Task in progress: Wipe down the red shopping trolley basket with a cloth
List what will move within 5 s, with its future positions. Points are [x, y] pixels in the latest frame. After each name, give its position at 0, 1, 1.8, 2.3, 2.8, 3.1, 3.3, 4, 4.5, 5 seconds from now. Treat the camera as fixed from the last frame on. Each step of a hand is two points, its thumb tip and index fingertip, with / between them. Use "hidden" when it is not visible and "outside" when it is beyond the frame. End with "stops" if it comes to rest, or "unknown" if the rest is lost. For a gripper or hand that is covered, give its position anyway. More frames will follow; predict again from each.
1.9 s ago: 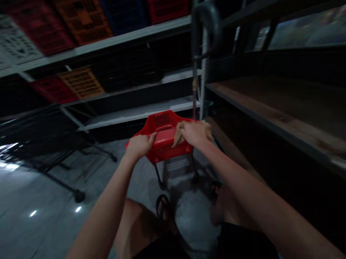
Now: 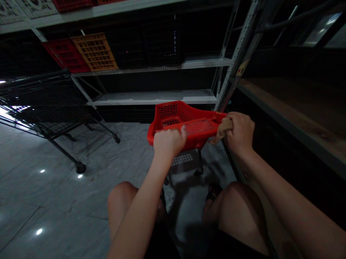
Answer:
red shopping trolley: [181, 126] [181, 124] [181, 127] [185, 131] [187, 131] [189, 131] [189, 130] [199, 131] [201, 130] [197, 129]
brown cloth: [223, 129] [206, 131] [201, 125] [238, 124] [227, 130] [217, 130] [225, 134] [242, 133] [231, 133] [231, 137]
left hand: [182, 127]/[173, 137] [183, 129]/[176, 139] [182, 130]/[175, 141] [181, 129]/[174, 139] [174, 136]/[170, 144] [174, 136]/[175, 147] [185, 138]/[186, 150] [201, 141]/[201, 151] [206, 139]/[206, 150] [182, 127]/[193, 140]
right hand: [226, 127]/[222, 120] [205, 135]/[198, 120] [200, 122]/[192, 122] [232, 122]/[224, 121] [224, 128]/[216, 125] [211, 134]/[201, 131] [222, 137]/[213, 132] [240, 131]/[233, 128] [235, 136]/[227, 133] [231, 141]/[224, 140]

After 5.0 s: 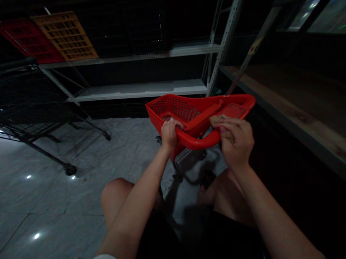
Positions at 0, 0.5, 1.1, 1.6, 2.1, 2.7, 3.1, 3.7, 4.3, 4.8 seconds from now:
red shopping trolley: [187, 119] [182, 126] [168, 134] [160, 136] [161, 135] [169, 134] [170, 133] [173, 132] [174, 131] [176, 129]
brown cloth: [219, 124] [229, 122] [224, 134] [215, 129] [214, 127] [224, 128] [222, 127] [199, 135] [200, 136] [187, 137]
left hand: [171, 117]/[183, 131] [182, 134]/[191, 142] [195, 136]/[196, 139] [194, 133]/[196, 136] [197, 136]/[199, 138] [183, 146]/[174, 146] [187, 145]/[178, 145] [184, 146]/[177, 146] [186, 144]/[179, 144] [170, 148]/[164, 148]
right hand: [219, 128]/[213, 127] [239, 121]/[231, 122] [229, 136]/[219, 134] [218, 132]/[209, 129] [213, 125]/[204, 126] [222, 125]/[215, 127] [221, 126]/[220, 125] [209, 135]/[207, 135] [205, 138]/[198, 134] [193, 140]/[186, 135]

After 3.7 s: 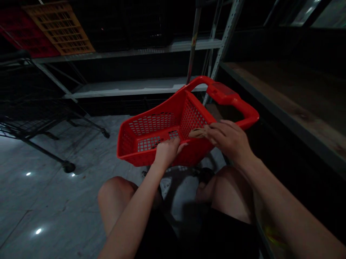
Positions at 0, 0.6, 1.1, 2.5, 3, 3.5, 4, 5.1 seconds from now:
red shopping trolley: [172, 129] [173, 129] [175, 127] [175, 120] [178, 121] [178, 121] [179, 116] [188, 121]
brown cloth: [199, 133] [200, 134] [187, 135] [176, 131] [196, 121] [196, 122] [180, 132] [201, 130]
left hand: [184, 144]/[176, 144] [186, 142]/[178, 142] [169, 146]/[163, 146] [164, 139]/[159, 139] [153, 142]/[147, 144] [157, 142]/[150, 144] [165, 143]/[158, 143] [172, 155]/[168, 154]
right hand: [209, 133]/[207, 133] [205, 136]/[198, 132] [193, 138]/[185, 133] [180, 130]/[177, 130] [195, 122]/[195, 121] [198, 123]/[194, 123] [181, 133]/[178, 131] [198, 130]/[194, 131]

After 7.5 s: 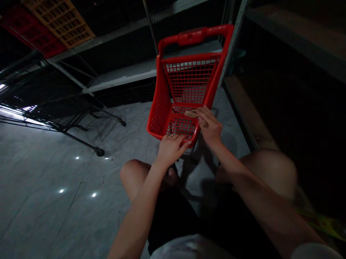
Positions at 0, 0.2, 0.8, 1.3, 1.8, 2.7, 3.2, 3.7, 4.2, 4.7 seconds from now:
red shopping trolley: [183, 99] [182, 96] [181, 90] [178, 95] [179, 95] [177, 97] [177, 93] [178, 94] stops
brown cloth: [194, 115] [199, 98] [199, 113] [198, 89] [192, 97] [206, 99] [194, 104] [182, 114] [202, 99] [204, 98]
left hand: [191, 142]/[186, 139] [195, 142]/[185, 143] [198, 113]/[200, 101] [187, 126]/[186, 127] [163, 131]/[160, 134] [158, 133]/[150, 138] [170, 125]/[172, 112] [168, 124]/[171, 113] [170, 125]/[175, 112] [169, 126]/[175, 112]
right hand: [200, 117]/[195, 111] [204, 101]/[200, 96] [195, 117]/[191, 116] [200, 92]/[199, 86] [197, 104]/[193, 97] [198, 107]/[200, 102] [191, 111]/[191, 105] [179, 121]/[176, 116] [195, 106]/[196, 101] [201, 106]/[200, 99]

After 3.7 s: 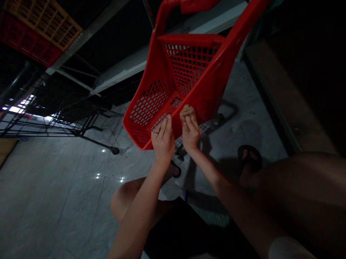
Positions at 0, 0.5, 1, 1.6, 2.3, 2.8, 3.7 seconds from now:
brown cloth: [187, 113] [214, 90] [216, 88] [215, 102] [232, 79] [217, 112] [215, 109]
right hand: [183, 123]/[180, 116] [204, 101]/[206, 94] [213, 100]/[211, 90] [210, 109]/[206, 104] [223, 87]/[218, 83] [216, 115]/[212, 115] [211, 116]/[207, 111]

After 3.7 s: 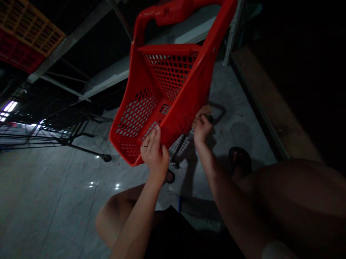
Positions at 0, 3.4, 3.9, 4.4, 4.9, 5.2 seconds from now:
red shopping trolley: [163, 102] [148, 100] [147, 101] [145, 100] [141, 100] [141, 100]
brown cloth: [202, 114] [180, 121] [183, 113] [185, 103] [189, 92] [161, 128]
left hand: [158, 143]/[159, 125] [162, 124]/[162, 105] [160, 127]/[162, 109] [156, 124]/[158, 106] [145, 130]/[153, 115] [145, 128]/[151, 114]
right hand: [198, 121]/[194, 116] [173, 125]/[171, 120] unknown

